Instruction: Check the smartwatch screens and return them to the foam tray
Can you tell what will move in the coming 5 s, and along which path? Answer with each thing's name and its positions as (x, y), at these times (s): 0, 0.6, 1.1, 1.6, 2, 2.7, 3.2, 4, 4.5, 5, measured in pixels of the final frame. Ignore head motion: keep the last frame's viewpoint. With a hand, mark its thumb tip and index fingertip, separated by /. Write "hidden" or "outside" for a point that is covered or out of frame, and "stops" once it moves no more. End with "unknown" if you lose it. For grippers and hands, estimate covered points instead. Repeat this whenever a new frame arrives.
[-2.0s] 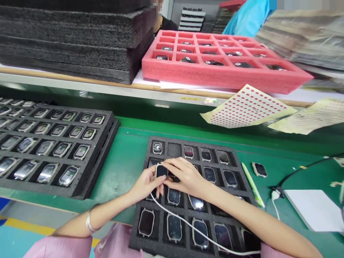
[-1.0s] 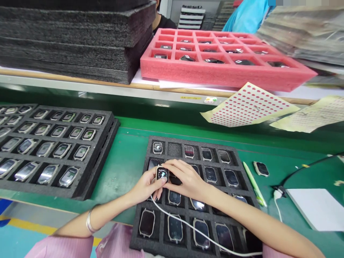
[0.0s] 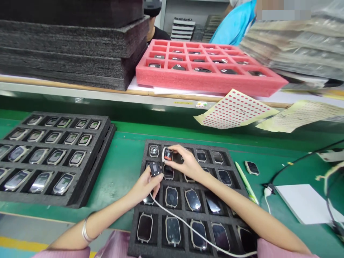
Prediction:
black charging dock with white cable: (155, 169) (165, 176) (176, 173) (175, 180) (175, 182) (175, 184) (175, 184) (173, 174) (180, 176) (185, 176)
square smartwatch: (185, 154) (187, 154) (187, 171) (179, 177) (179, 178) (178, 180) (178, 180) (189, 155) stops
square smartwatch: (201, 156) (201, 156) (201, 156) (201, 156) (201, 156) (201, 156) (201, 156) (202, 156) (203, 156) (189, 174)
left hand: (164, 175)/(163, 172) (174, 186)/(171, 178) (192, 190)/(185, 176) (186, 181)/(181, 180) (185, 181)/(182, 179) (185, 183)/(181, 181) (185, 183)/(181, 180) (185, 180)/(179, 173) (190, 187)/(186, 176) (200, 193)/(196, 175)
right hand: (166, 162)/(167, 150) (187, 159)/(184, 152) (186, 176)/(184, 165) (180, 183)/(175, 173) (180, 185)/(176, 171) (178, 188)/(177, 173) (179, 188)/(177, 174) (189, 161)/(189, 150) (201, 160)/(202, 154) (188, 183)/(187, 172)

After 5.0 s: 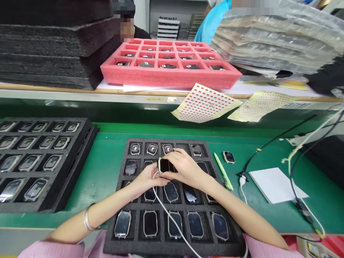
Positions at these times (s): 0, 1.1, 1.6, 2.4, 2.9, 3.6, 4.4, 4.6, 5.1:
black charging dock with white cable: (160, 168) (149, 173) (151, 176) (156, 172) (157, 171) (156, 169) (151, 173) stops
square smartwatch: (164, 166) (151, 170) (153, 173) (171, 156) (181, 150) stops
square smartwatch: (197, 150) (197, 150) (197, 150) (197, 150) (197, 151) (165, 169) (153, 170) stops
left hand: (171, 182)/(171, 166) (155, 173)/(158, 175) (157, 176)/(159, 178) (163, 180)/(163, 167) (160, 171)/(160, 177) (163, 183)/(164, 171) (159, 175)/(158, 173) stops
right hand: (163, 175)/(163, 164) (155, 175)/(147, 163) (157, 180)/(149, 165) (169, 164)/(166, 151) (198, 155)/(191, 149) (168, 175)/(162, 162) (156, 178)/(148, 164) (155, 179)/(148, 163) (154, 182)/(149, 163)

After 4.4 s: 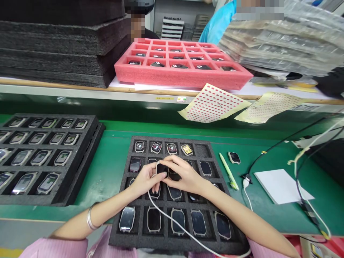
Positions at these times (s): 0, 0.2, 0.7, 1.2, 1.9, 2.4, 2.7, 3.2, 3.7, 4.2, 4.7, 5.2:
black charging dock with white cable: (160, 171) (159, 173) (160, 174) (160, 174) (164, 171) (165, 173) (167, 175) (165, 178) (162, 176) (163, 179) stops
square smartwatch: (162, 168) (161, 170) (162, 171) (162, 171) (197, 148) (201, 150) stops
square smartwatch: (206, 168) (206, 168) (206, 168) (206, 168) (206, 168) (208, 170) (207, 168) (168, 175) (165, 174) (165, 176) (165, 176) (173, 178)
left hand: (168, 173)/(166, 171) (168, 173)/(166, 169) (168, 173)/(167, 170) (168, 174)/(167, 171) (171, 180)/(170, 174) (171, 183)/(171, 174) (173, 188)/(171, 179) (173, 192)/(174, 173) (171, 177)/(169, 176) (169, 181)/(171, 177) (170, 181)/(171, 177) (172, 191)/(173, 178)
right hand: (165, 176)/(158, 162) (164, 177)/(157, 161) (163, 180)/(158, 161) (163, 180)/(159, 161) (194, 156)/(193, 141) (210, 173)/(205, 166) (207, 175)/(205, 166) (169, 183)/(163, 169) (165, 181)/(160, 169) (164, 186)/(162, 169) (164, 189)/(163, 169) (175, 190)/(171, 172)

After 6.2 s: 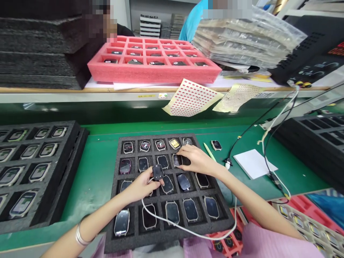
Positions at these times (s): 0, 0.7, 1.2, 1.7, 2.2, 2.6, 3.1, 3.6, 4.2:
square smartwatch: (177, 160) (156, 170) (156, 173) (157, 174) (157, 173) (159, 174) (179, 159) stops
left hand: (162, 183)/(163, 175) (162, 175)/(163, 171) (163, 178)/(161, 175) (163, 179)/(162, 176) (163, 179)/(162, 177) (164, 180)/(164, 175) (164, 176)/(163, 177) (162, 177)/(161, 169) (163, 179)/(162, 170)
right hand: (180, 166)/(176, 157) (159, 178)/(153, 166) (159, 181)/(154, 166) (157, 184)/(154, 167) (157, 183)/(155, 168) (161, 182)/(158, 167) (177, 164)/(173, 156) (165, 168)/(160, 158) (160, 170)/(156, 158)

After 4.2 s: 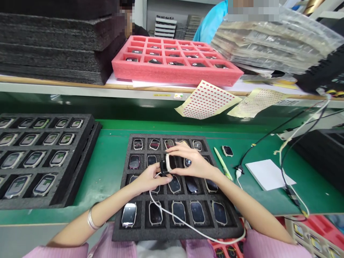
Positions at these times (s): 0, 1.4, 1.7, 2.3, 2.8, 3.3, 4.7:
black charging dock with white cable: (164, 167) (161, 173) (161, 173) (161, 175) (159, 172) (145, 173) (141, 178)
square smartwatch: (171, 163) (163, 170) (163, 170) (163, 172) (169, 168) hidden (171, 159)
square smartwatch: (152, 161) (152, 161) (152, 161) (152, 161) (152, 161) (152, 161) (144, 175)
left hand: (173, 178)/(172, 170) (168, 174)/(167, 173) (168, 173)/(167, 172) (168, 176)/(167, 173) (167, 179)/(165, 176) (152, 179)/(151, 178) (151, 179)/(148, 179)
right hand: (170, 170)/(167, 157) (163, 182)/(159, 163) (162, 180)/(160, 163) (162, 181)/(160, 165) (167, 175)/(165, 161) (153, 168)/(153, 161) (145, 182)/(140, 173)

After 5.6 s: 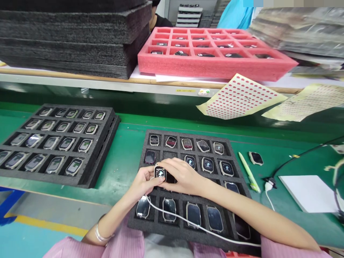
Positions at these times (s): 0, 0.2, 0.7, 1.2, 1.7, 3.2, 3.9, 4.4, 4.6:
black charging dock with white cable: (158, 176) (157, 171) (141, 174) (143, 170) (144, 178) (144, 181) stops
square smartwatch: (160, 173) (164, 168) hidden hidden hidden (162, 159) (162, 159) (162, 159) hidden
purple square smartwatch: (150, 157) (150, 157) (150, 157) (150, 156) (147, 174) (147, 177) stops
left hand: (167, 178)/(165, 175) (166, 176)/(165, 170) (146, 176)/(148, 173) (150, 177)/(151, 167) (158, 188)/(154, 175) (150, 181)/(149, 184) (150, 181)/(151, 183) (150, 181)/(152, 181) (154, 186)/(155, 176)
right hand: (160, 182)/(156, 166) (164, 174)/(160, 162) (153, 163)/(150, 156) (150, 161)/(150, 155) (148, 181)/(141, 171) (150, 186)/(140, 172) (148, 186)/(140, 171) (148, 187)/(140, 173) (150, 184)/(142, 169)

